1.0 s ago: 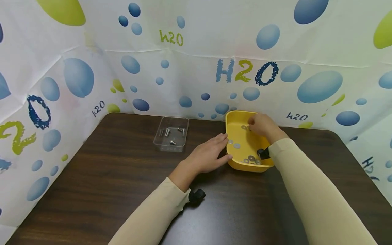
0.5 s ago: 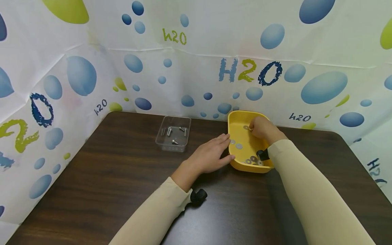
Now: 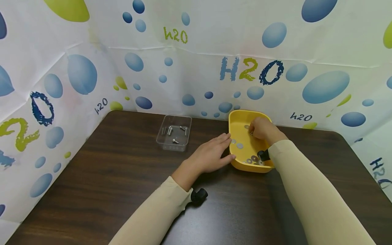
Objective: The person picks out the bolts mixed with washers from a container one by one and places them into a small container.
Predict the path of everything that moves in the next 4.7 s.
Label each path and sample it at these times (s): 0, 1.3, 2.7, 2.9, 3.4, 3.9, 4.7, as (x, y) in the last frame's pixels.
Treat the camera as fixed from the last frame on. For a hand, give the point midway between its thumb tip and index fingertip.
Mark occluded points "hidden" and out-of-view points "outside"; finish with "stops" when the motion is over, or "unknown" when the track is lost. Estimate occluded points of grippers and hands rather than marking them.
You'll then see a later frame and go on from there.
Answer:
small silver bolt: hidden (244, 134) (243, 131) (243, 129) (235, 120) (222, 116) (191, 115)
right hand: (247, 133) (240, 135) (240, 133) (238, 131) (232, 121) (217, 117) (187, 117)

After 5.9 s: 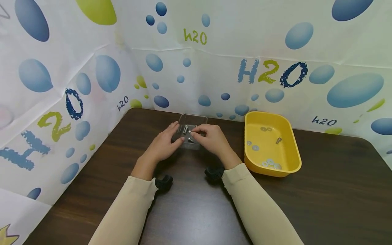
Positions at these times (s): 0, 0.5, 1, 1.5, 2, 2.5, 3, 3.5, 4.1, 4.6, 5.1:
small silver bolt: (190, 132) (188, 137) (187, 139) (187, 139) (187, 140) (186, 140) (187, 141) (187, 142) (182, 138) stops
left hand: (177, 131) (176, 130) (175, 130) (176, 130) (176, 130) (176, 130) (176, 130) (176, 130) (176, 130) (193, 131) (235, 144)
right hand: (187, 133) (184, 138) (183, 140) (184, 141) (184, 141) (184, 141) (183, 141) (183, 143) (206, 124) (264, 117) (271, 126)

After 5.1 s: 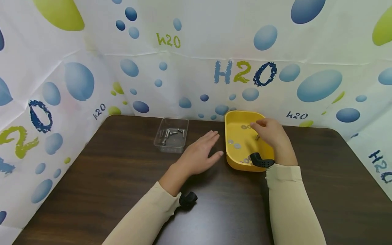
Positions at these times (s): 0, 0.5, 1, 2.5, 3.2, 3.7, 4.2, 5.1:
small silver bolt: (258, 137) hidden hidden hidden hidden hidden (240, 140) (233, 128)
left hand: (215, 144) (226, 146) (228, 149) (226, 152) unknown
right hand: (249, 124) (241, 130) (241, 130) (245, 136) (248, 142) (236, 139) (236, 141) (230, 130)

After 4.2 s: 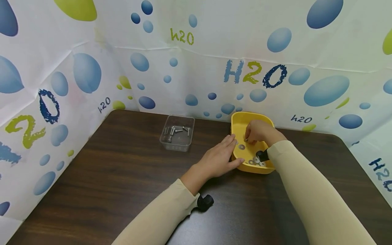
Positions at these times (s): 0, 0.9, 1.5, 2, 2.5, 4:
small silver bolt: (246, 140) (241, 127) (214, 117) (189, 125) (179, 134) hidden
right hand: (242, 141) (237, 129) (210, 119) (185, 127) (176, 136) unknown

